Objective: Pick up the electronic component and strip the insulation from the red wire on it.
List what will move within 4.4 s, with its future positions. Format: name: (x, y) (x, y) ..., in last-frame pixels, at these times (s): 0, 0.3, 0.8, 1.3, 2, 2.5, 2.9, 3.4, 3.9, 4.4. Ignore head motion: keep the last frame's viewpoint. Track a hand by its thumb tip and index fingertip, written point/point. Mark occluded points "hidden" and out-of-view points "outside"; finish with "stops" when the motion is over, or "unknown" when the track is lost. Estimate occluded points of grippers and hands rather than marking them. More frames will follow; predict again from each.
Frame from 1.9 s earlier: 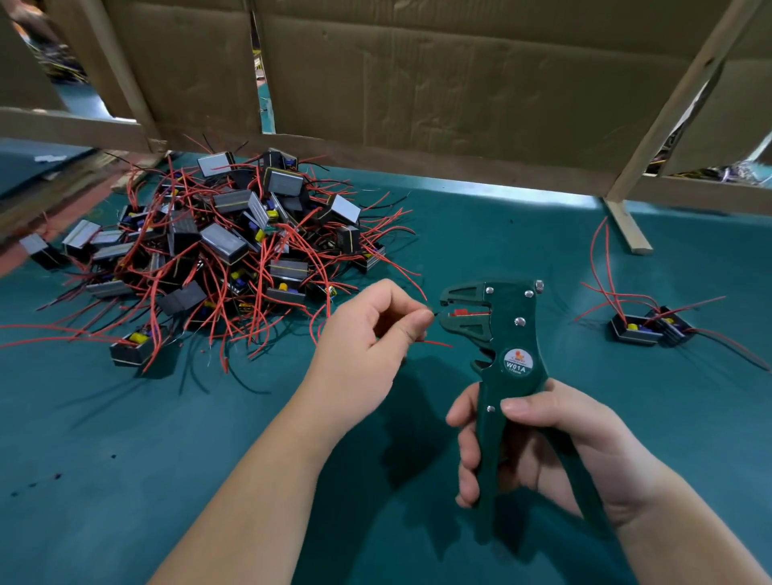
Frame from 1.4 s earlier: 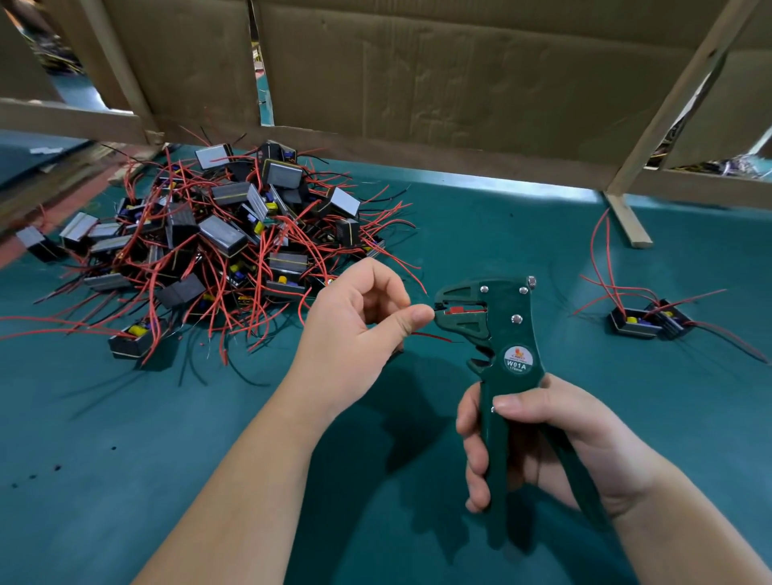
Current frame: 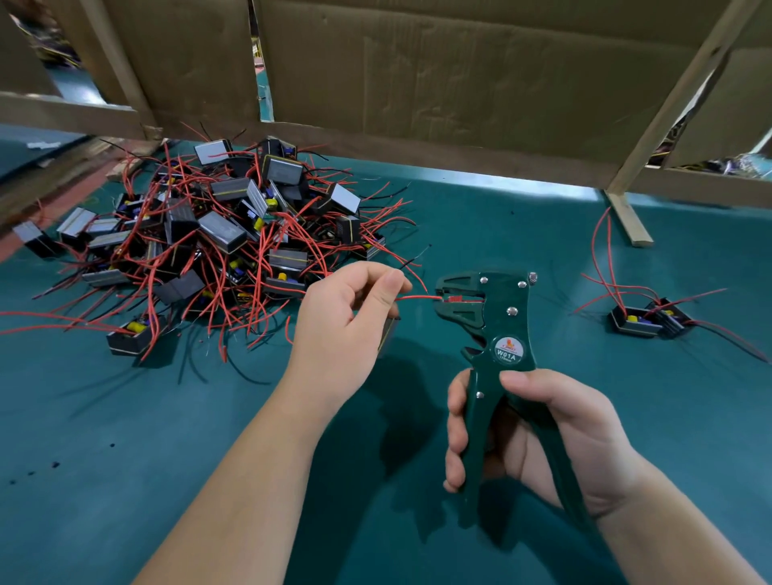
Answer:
green wire stripper: (504, 352) (511, 353) (507, 355) (540, 331) (527, 326) (632, 303) (631, 306) (616, 307) (537, 332) (530, 335)
black component with red wires: (388, 332) (387, 331) (390, 343) (392, 355) (489, 311) (538, 317) (573, 321) (580, 321) (589, 320) (589, 320)
black component with red wires: hidden hidden hidden hidden hidden hidden (370, 217) (480, 315) (422, 369) (423, 360)
left hand: (395, 270)/(410, 287) (396, 269)/(411, 286) (403, 271)/(418, 289) (410, 285)/(418, 305) (380, 271)/(394, 277) (304, 292)/(270, 264) (360, 255)/(375, 246) (414, 291)/(391, 344) (454, 325)/(457, 329) (429, 293)/(422, 313)
right hand: (498, 388)/(445, 411) (488, 404)/(452, 417) (480, 405)/(452, 414) (522, 350)/(484, 378) (480, 385)/(454, 337) (575, 327)/(588, 328) (577, 327)/(568, 314) (599, 338)/(501, 295) (504, 374)/(439, 345) (505, 385)/(431, 337)

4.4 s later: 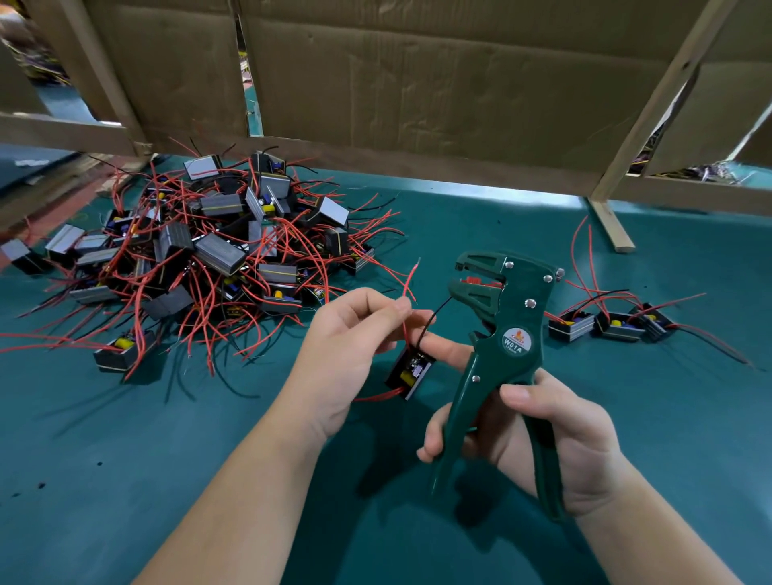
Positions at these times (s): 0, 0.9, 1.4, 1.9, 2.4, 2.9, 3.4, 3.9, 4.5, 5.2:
green wire stripper: (511, 344) (504, 359) (502, 362) (503, 362) (502, 363) (525, 337) (483, 364) (483, 363) (492, 368) (451, 377)
black component with red wires: (410, 370) (379, 360) hidden hidden hidden hidden hidden hidden hidden (405, 359)
left hand: (415, 303)/(407, 324) (412, 302)/(426, 303) (415, 306)/(423, 309) (413, 303)/(421, 307) (411, 306)/(418, 312) (392, 314)/(403, 344) (388, 288)/(396, 312) (388, 289)/(396, 314) (388, 290)/(393, 314) (404, 296)/(422, 306)
right hand: (487, 394)/(417, 347) (497, 395)/(421, 405) (475, 409)/(440, 420) (475, 411)/(444, 421) (476, 407)/(445, 419) (517, 348)/(467, 373) (471, 404)/(421, 416) (465, 400)/(430, 416) (460, 382)/(450, 428) (433, 422)/(375, 394)

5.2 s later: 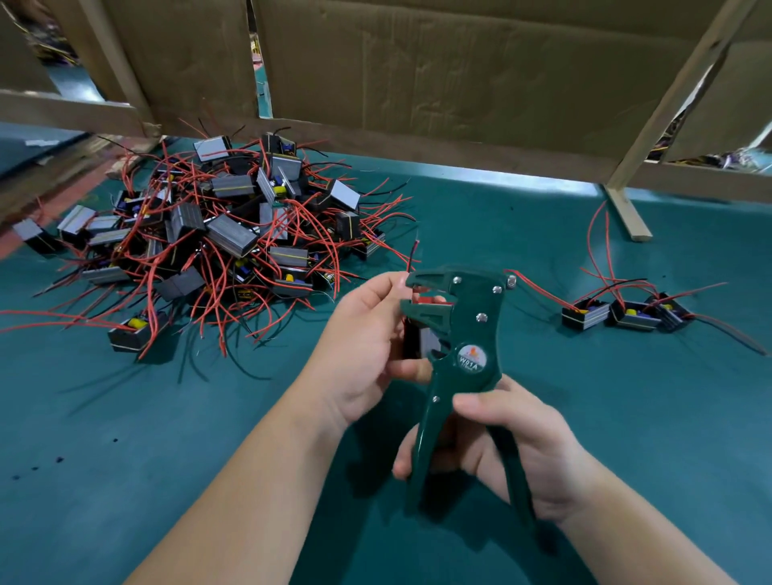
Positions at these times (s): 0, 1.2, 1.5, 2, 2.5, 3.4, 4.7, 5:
green wire stripper: (467, 361) (599, 308) (589, 307) (578, 305) (564, 314) (519, 341) (527, 332) (538, 324)
black component with red wires: (421, 341) (594, 343) (649, 344) stops
black component with red wires: (292, 287) (304, 291) (365, 279) (452, 360) (452, 387) (390, 363) hidden (380, 363)
left hand: (418, 280)/(436, 290) (319, 294)/(310, 288) (379, 284)/(375, 279) (469, 374)/(457, 363) (455, 311)/(468, 326) (424, 282)/(426, 284) (395, 268)/(429, 286) (412, 276)/(420, 264)
right hand: (450, 404)/(388, 377) (575, 310)/(531, 283) (568, 320)/(506, 295) (578, 335)/(480, 305) (565, 342)/(462, 313) (513, 382)/(442, 380) (497, 344)/(477, 379) (529, 338)/(466, 341)

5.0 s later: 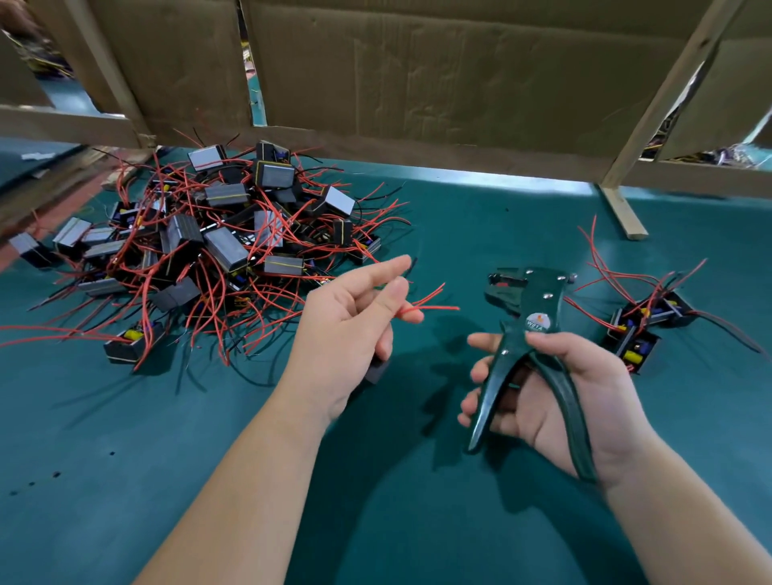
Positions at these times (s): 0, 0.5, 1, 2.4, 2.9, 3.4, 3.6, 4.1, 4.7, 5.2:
green wire stripper: (533, 327) (500, 350) (501, 349) (470, 362) (646, 294) (590, 307) (569, 312) (498, 341) (495, 339) (505, 333)
black component with red wires: (375, 370) hidden hidden (418, 364) hidden hidden hidden (600, 303) stops
black component with red wires: (325, 299) (325, 299) (325, 299) (325, 299) (334, 298) (391, 266) (368, 258) (391, 275) (387, 306) (382, 337)
left hand: (407, 281)/(414, 268) (420, 307)/(425, 309) (420, 308)/(428, 307) (393, 304)/(393, 284) (323, 316)/(324, 271) (362, 256)/(388, 259) (348, 255)/(375, 260) (384, 272)/(390, 265) (368, 297)/(391, 255) (318, 275)/(322, 215)
right hand: (524, 341)/(462, 345) (495, 389)/(442, 401) (491, 394)/(453, 404) (459, 422)/(403, 390) (586, 317)/(595, 308) (544, 338)/(522, 305) (540, 345)/(496, 316) (490, 393)/(423, 370) (499, 381)/(425, 379) (510, 375)/(434, 364)

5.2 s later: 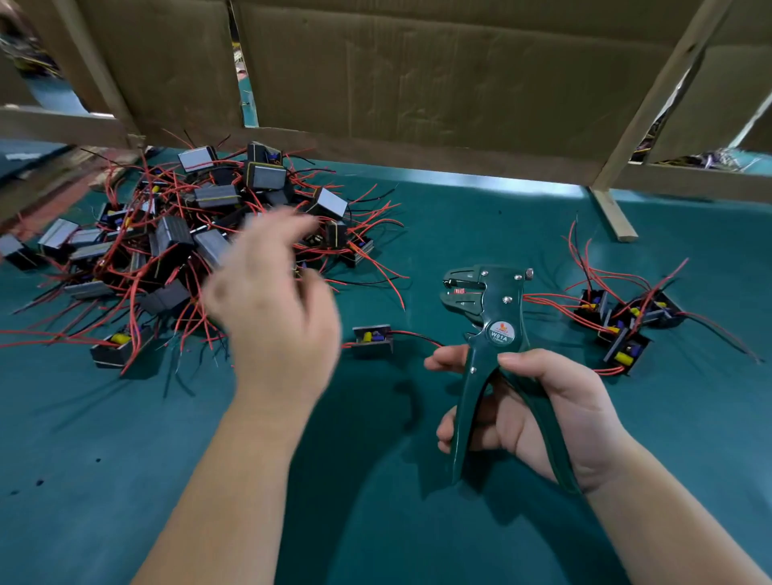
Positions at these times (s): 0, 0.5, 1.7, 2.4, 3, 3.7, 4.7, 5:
green wire stripper: (497, 335) (520, 325) (544, 316) (499, 351) (494, 353) (516, 333) (488, 355) (484, 358)
black component with red wires: (373, 340) hidden (373, 396) hidden hidden hidden (370, 363) (369, 365)
left hand: (309, 277)/(313, 217) (430, 326)/(425, 347) (404, 297)/(415, 314) (418, 295)/(419, 304) (416, 290)/(419, 303) (400, 312)/(413, 329) (420, 301)/(420, 300) (409, 301)/(420, 300)
right hand: (501, 377)/(426, 366) (527, 366)/(447, 350) (525, 345)/(465, 321) (487, 394)/(438, 395) (475, 402)/(432, 397) (491, 338)/(474, 386) (470, 398)/(430, 401) (467, 404)/(430, 407)

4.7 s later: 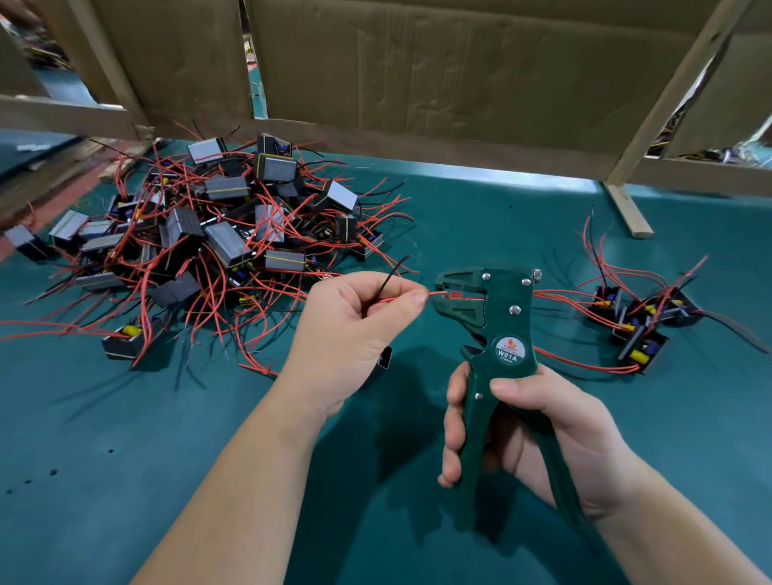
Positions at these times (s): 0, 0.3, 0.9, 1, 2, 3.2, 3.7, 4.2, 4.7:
green wire stripper: (505, 352) (502, 355) (502, 357) (504, 357) (533, 331) (645, 296) (589, 309) (577, 313) (567, 314)
black component with red wires: (382, 358) (381, 360) hidden hidden (381, 367) hidden (641, 299) stops
black component with red wires: hidden hidden hidden hidden hidden hidden (322, 285) (345, 314) (377, 355)
left hand: (433, 297)/(434, 295) (422, 296)/(434, 295) (428, 301)/(428, 303) (427, 301)/(426, 303) (400, 299)/(422, 282) (336, 305)/(325, 280) (311, 288)/(320, 260) (380, 273)/(367, 270) (356, 258)/(362, 258)
right hand: (488, 395)/(444, 397) (485, 402)/(444, 404) (485, 399)/(447, 405) (486, 401)/(449, 405) (519, 334)/(488, 366) (591, 319)/(590, 284) (549, 336)/(532, 308) (535, 345)/(513, 310) (549, 347)/(495, 313)

